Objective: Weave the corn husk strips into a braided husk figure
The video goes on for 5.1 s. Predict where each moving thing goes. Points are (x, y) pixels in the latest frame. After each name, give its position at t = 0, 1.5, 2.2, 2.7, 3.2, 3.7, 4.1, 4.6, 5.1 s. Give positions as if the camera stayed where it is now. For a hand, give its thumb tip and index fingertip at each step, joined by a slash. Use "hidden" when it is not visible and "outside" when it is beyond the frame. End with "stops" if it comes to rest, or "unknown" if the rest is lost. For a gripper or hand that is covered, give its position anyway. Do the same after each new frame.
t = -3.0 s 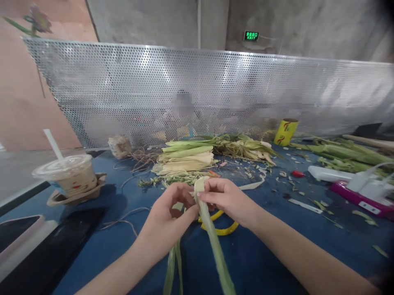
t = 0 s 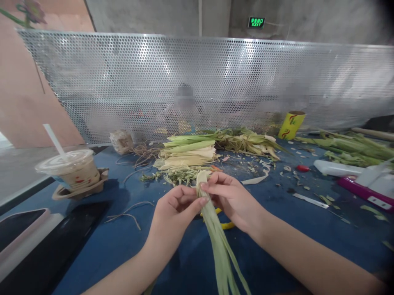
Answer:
bunch of pale green corn husk strips: (215, 234) (214, 226) (210, 234) (198, 239) (194, 235) (179, 240) (161, 229) (145, 227) (135, 233)
scissors with red and yellow handles: (218, 212) (218, 212) (218, 212) (218, 212) (218, 212) (218, 212) (205, 210) (204, 195) (218, 175)
left hand: (208, 200)/(202, 199) (183, 189)/(181, 195) (195, 188)/(196, 198) (196, 192)/(196, 199) (205, 194)/(208, 201) (198, 189)/(199, 208) (172, 172)/(176, 182) (163, 167)/(169, 170) (160, 168)/(169, 173)
right hand: (201, 186)/(215, 189) (202, 181)/(208, 183) (197, 191)/(206, 188) (199, 190)/(198, 181) (202, 183)/(204, 186) (203, 185)/(200, 184) (223, 211)/(214, 206) (218, 204)/(208, 192) (214, 179)/(211, 165)

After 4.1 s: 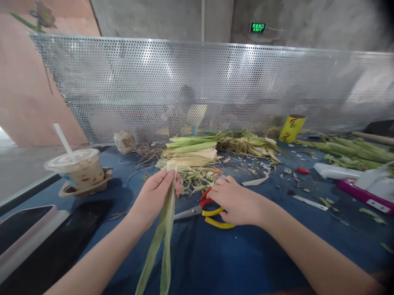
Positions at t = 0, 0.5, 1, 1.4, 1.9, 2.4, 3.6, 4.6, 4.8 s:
bunch of pale green corn husk strips: (165, 225) (151, 222) (143, 228) (142, 232) (180, 217) (248, 199) hidden (219, 227) (211, 227)
scissors with red and yellow handles: (207, 210) (206, 194) (220, 175) (223, 182) (263, 179) (333, 186) (334, 184) (258, 201) (264, 203)
left hand: (176, 172)/(180, 181) (168, 166)/(174, 170) (166, 167)/(174, 172) (172, 169)/(179, 177) (218, 161)/(221, 171) (283, 159)/(284, 170) unknown
right hand: (225, 211)/(216, 205) (219, 203)/(210, 192) (217, 179)/(213, 166) (215, 198)/(215, 174) (251, 188)/(254, 180) (319, 193)/(323, 187) (326, 182)/(338, 189) (254, 202)/(261, 198) (218, 216)/(217, 217)

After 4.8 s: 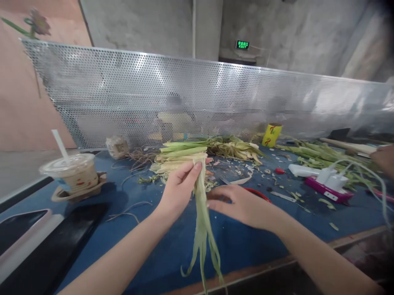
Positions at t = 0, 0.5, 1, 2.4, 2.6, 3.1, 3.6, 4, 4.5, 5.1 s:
bunch of pale green corn husk strips: (202, 213) (180, 178) (167, 186) (165, 167) (167, 174) (177, 169) (173, 165) (175, 162) (189, 156) (186, 147)
short piece of twine: (128, 208) (128, 208) (128, 208) (128, 208) (128, 208) (128, 208) (128, 208) (128, 208) (135, 206) (184, 193)
left hand: (202, 165)/(210, 165) (166, 159)/(172, 172) (148, 158)/(155, 148) (149, 155)/(153, 155) (152, 155)/(152, 159) (162, 144)/(167, 146) (153, 147)/(157, 148) (153, 151)/(158, 155) (138, 206)/(137, 209) (197, 191)/(195, 196)
right hand: (207, 205)/(207, 209) (195, 195)/(189, 191) (180, 204)/(172, 206) (184, 185)/(191, 190) (183, 196)/(187, 204) (187, 183)/(178, 192) (188, 177)/(192, 189) (191, 175)/(195, 185) (195, 171)/(201, 179) (195, 173)/(194, 179)

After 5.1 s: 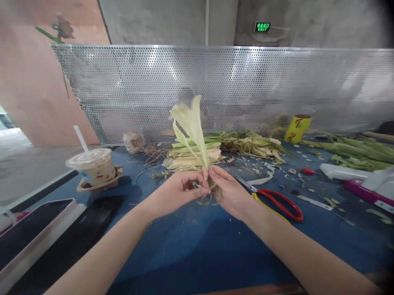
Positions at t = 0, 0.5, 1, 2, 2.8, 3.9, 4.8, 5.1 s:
bunch of pale green corn husk strips: (198, 141) (211, 137) (195, 150) (175, 161) (166, 158) (90, 141) (150, 156) (150, 157)
short piece of twine: (196, 190) (182, 191) (193, 188) (191, 204) hidden (160, 214) hidden hidden
left hand: (211, 190)/(207, 195) (195, 176)/(191, 182) (199, 179)/(194, 173) (202, 171)/(210, 167) (192, 167)/(202, 171) (134, 145)/(146, 148) (179, 166)/(191, 169) (178, 164)/(190, 165)
right hand: (208, 170)/(207, 177) (213, 163)/(214, 168) (206, 172)/(207, 180) (201, 177)/(192, 185) (209, 171)/(199, 162) (163, 198)/(152, 202) (179, 171)/(186, 157) (181, 175)/(186, 159)

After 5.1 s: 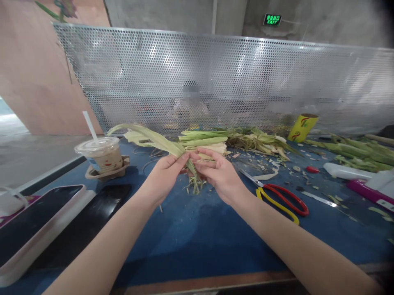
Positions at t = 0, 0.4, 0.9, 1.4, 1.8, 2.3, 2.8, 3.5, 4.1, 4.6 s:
bunch of pale green corn husk strips: (164, 145) (164, 147) (163, 152) (160, 148) (154, 149) (147, 150) (153, 155) (164, 159) (187, 154) (178, 199)
short piece of twine: hidden (187, 188) (193, 189) (190, 178) (187, 166) (188, 164) (204, 168) (200, 163) (205, 166) (208, 169)
left hand: (193, 154)/(204, 156) (194, 154)/(202, 159) (196, 156)/(203, 162) (193, 154)/(198, 167) (191, 153)/(198, 157) (187, 149)/(197, 149) (197, 155)/(204, 153) (193, 154)/(201, 148) (193, 165)/(191, 170) (212, 176)/(213, 185)
right hand: (195, 165)/(198, 150) (199, 168)/(199, 151) (201, 183)/(192, 157) (200, 176)/(190, 149) (193, 172)/(182, 159) (192, 168)/(200, 171) (202, 164)/(199, 163) (204, 164)/(207, 164) (209, 161)/(209, 160) (213, 169)/(212, 173)

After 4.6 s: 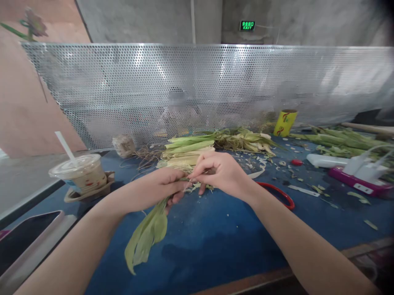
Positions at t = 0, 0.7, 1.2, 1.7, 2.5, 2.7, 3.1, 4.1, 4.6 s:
bunch of pale green corn husk strips: (156, 217) (159, 221) (172, 215) (172, 216) (173, 225) (175, 226) (174, 224) (176, 229) (175, 231)
left hand: (192, 186)/(194, 196) (193, 182)/(194, 190) (188, 166)/(193, 164) unknown
right hand: (192, 179)/(192, 183) (191, 179)/(194, 180) (188, 179)/(189, 182) (186, 191)/(180, 194) (191, 173)/(186, 173) (190, 175)/(187, 175) (187, 179)/(184, 181) (188, 176)/(184, 172) (192, 173)/(187, 171)

